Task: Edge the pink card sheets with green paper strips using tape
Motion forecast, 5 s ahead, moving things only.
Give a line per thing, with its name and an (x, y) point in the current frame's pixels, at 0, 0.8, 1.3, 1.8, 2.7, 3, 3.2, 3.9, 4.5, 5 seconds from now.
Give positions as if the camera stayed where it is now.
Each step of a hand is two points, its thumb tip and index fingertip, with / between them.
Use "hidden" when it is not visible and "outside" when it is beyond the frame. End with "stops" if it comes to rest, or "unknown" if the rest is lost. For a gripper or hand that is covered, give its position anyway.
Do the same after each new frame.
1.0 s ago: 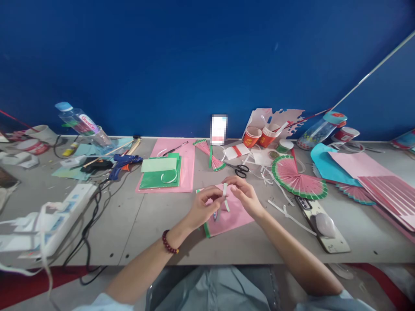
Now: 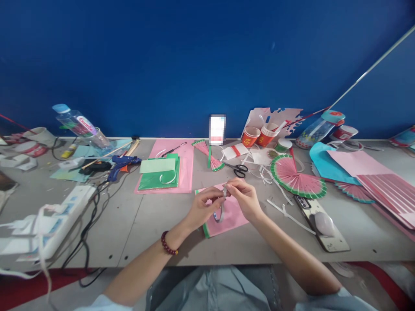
roll of white double-sided tape: (219, 212) (216, 210) (215, 210) (215, 210) (216, 211) (219, 209) (219, 209) (218, 200) stops
right hand: (228, 186)/(226, 190) (225, 191)/(218, 186) (225, 188)/(221, 191) (226, 189)/(222, 192) (226, 188)/(224, 192) (228, 185)/(228, 192) (228, 186)/(227, 192) (224, 190)/(220, 194) (226, 193)/(222, 191) (226, 195)/(224, 194)

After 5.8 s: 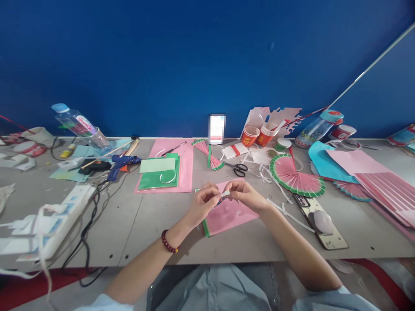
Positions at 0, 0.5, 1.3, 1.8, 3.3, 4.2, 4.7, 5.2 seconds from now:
roll of white double-sided tape: (219, 200) (219, 202) (219, 204) (218, 203) (216, 202) (217, 181) (215, 164) (224, 173)
left hand: (221, 195)/(220, 203) (220, 196)/(219, 203) (220, 195)/(220, 203) (220, 195)/(220, 203) (218, 191)/(220, 194) (217, 160)/(220, 168) (224, 150)/(227, 151) (228, 156)/(228, 156)
right hand: (227, 194)/(227, 195) (228, 194)/(229, 194) (230, 194)/(231, 195) (232, 194)/(232, 193) (239, 173)/(235, 180) (232, 142)/(226, 144) (226, 144)/(223, 151) (226, 142)/(220, 146)

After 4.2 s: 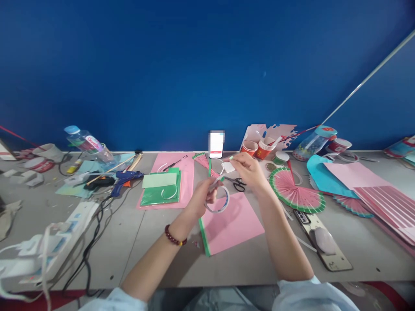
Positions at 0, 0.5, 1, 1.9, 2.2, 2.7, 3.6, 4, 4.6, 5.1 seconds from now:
roll of white double-sided tape: (217, 199) (215, 181) (224, 191) (221, 195) stops
left hand: (217, 178)/(220, 185) (224, 169)/(226, 169) (228, 175)/(227, 173) (222, 176)/(222, 178) (222, 176)/(222, 178) (223, 177)/(223, 180) (221, 175)/(221, 178) stops
right hand: (231, 161)/(226, 162) (225, 162)/(223, 167) (225, 160)/(220, 163) (222, 167)/(222, 170) (223, 168)/(222, 172) (224, 164)/(225, 168) (221, 169)/(220, 169) stops

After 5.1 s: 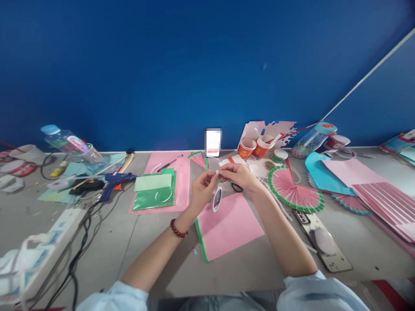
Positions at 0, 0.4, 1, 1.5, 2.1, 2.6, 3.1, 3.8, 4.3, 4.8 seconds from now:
right hand: (218, 172)/(217, 173) (218, 172)/(216, 173) (218, 172)/(216, 173) (218, 174)/(215, 173) (217, 174)/(216, 173) (219, 172)/(218, 172) (217, 171)/(218, 171) (222, 165)/(223, 166) (216, 171)/(218, 173) (214, 172)/(216, 173)

